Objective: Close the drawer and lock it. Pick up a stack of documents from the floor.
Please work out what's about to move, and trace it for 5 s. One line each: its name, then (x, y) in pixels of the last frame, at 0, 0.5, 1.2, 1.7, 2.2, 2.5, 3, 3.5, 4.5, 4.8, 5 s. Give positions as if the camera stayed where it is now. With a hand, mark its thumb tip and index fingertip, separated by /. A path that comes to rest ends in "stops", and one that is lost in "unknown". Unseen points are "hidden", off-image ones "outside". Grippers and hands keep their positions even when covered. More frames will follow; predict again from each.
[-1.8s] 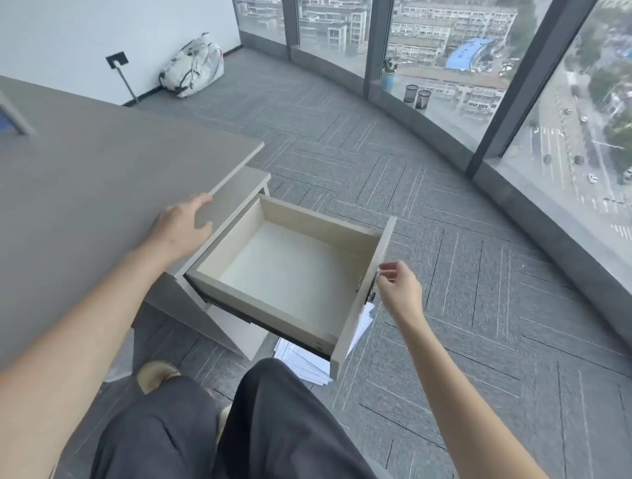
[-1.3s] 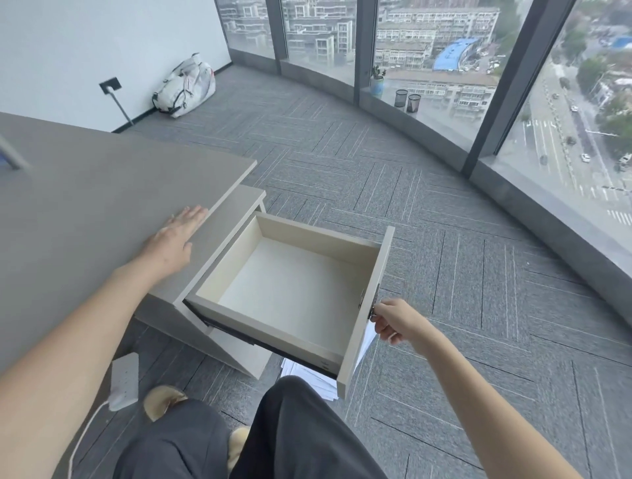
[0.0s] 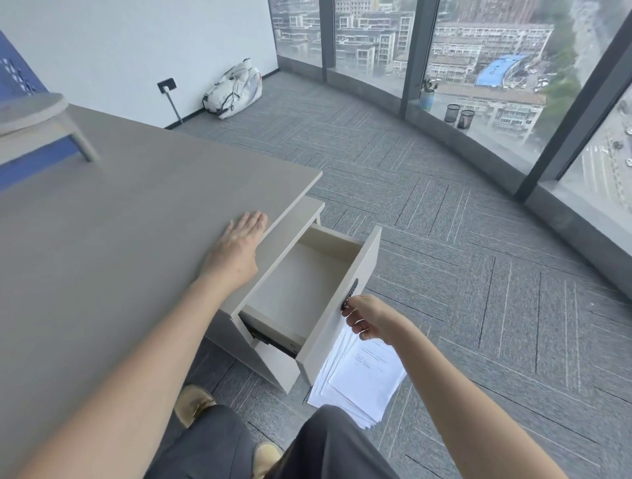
beige cabinet drawer: (318, 298) (297, 285) (278, 279) (276, 278) (288, 273) stops
small metal drawer key: (346, 307) (311, 289) (286, 277) stops
left hand: (244, 248)/(259, 209) (245, 247)/(261, 207) (243, 253)/(262, 207) (243, 253)/(262, 206) (241, 252)/(262, 206) (245, 254)/(261, 208) (268, 250)/(271, 226) (326, 289)/(332, 275) (363, 306)/(364, 301) (359, 312)/(360, 308) (353, 318)/(353, 315)
right hand: (352, 309)/(348, 315) (317, 291)/(313, 298) (290, 279)/(288, 285) (291, 280)/(287, 282) (295, 276)/(293, 277) (300, 278)/(293, 275) (295, 275)/(301, 270) (384, 304)/(386, 299) (432, 324)/(430, 324) (419, 326)/(415, 323) (412, 336)/(407, 334)

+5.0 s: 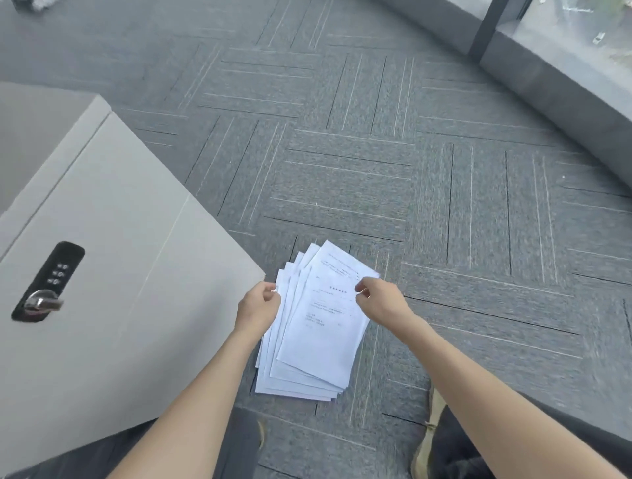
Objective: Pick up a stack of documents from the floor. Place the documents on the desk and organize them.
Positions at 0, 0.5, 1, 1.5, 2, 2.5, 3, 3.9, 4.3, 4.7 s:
stack of white documents: (316, 322) (316, 322) (321, 322) (320, 323) (319, 325) (314, 325) (314, 325) (326, 254) (328, 127) hidden
left hand: (275, 295)/(277, 286) (279, 316)/(274, 307) (277, 310)/(267, 306) (284, 319)/(282, 308) (281, 323)/(280, 310) (284, 321)/(280, 313) (287, 313)/(280, 312) (293, 251)/(295, 254) (230, 69)/(238, 75) unknown
right hand: (363, 297)/(358, 292) (359, 321)/(359, 322) (360, 331)/(360, 331) (354, 322)/(355, 318) (354, 326)/(352, 325) (347, 326)/(341, 326) (340, 324)/(338, 319) (362, 261)/(362, 253) (431, 119)/(420, 92) unknown

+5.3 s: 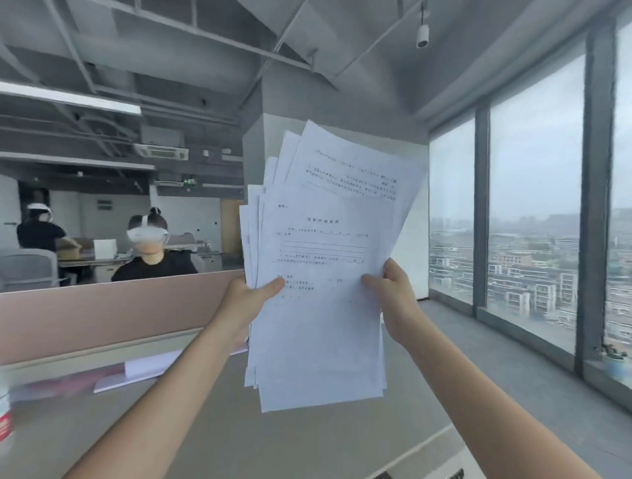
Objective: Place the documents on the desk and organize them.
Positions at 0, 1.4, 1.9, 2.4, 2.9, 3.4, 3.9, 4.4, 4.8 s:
stack of white documents: (321, 269) (231, 350) (230, 368) stops
left hand: (287, 282)/(287, 279) (203, 353)/(201, 348) (209, 355)/(210, 348) (208, 353)/(211, 345) (206, 353)/(209, 351) (214, 378)/(212, 376) (215, 386)/(214, 385) (213, 401)/(213, 401) (210, 408)/(209, 407)
right hand: (367, 285)/(359, 267) (264, 334)/(262, 324) (260, 321)/(263, 304) (257, 321)/(253, 294) (257, 324)/(266, 295) (254, 353)/(256, 349) (262, 357)/(259, 359) (260, 384)/(256, 373) (267, 396)/(258, 391)

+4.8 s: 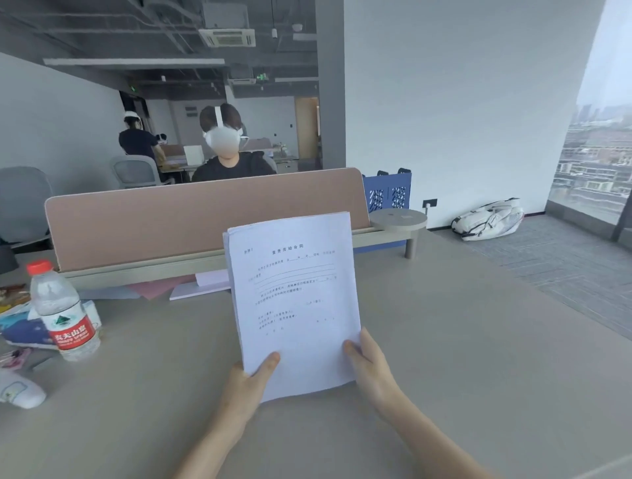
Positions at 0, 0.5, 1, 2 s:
stack of white documents: (295, 304) (374, 315) (448, 309) (448, 288)
left hand: (276, 353)/(275, 351) (337, 329)/(342, 338) (418, 315)/(414, 307) (420, 291)/(422, 288)
right hand: (349, 344)/(338, 336) (439, 342)/(414, 331) (505, 324)/(486, 322) (501, 291)/(488, 288)

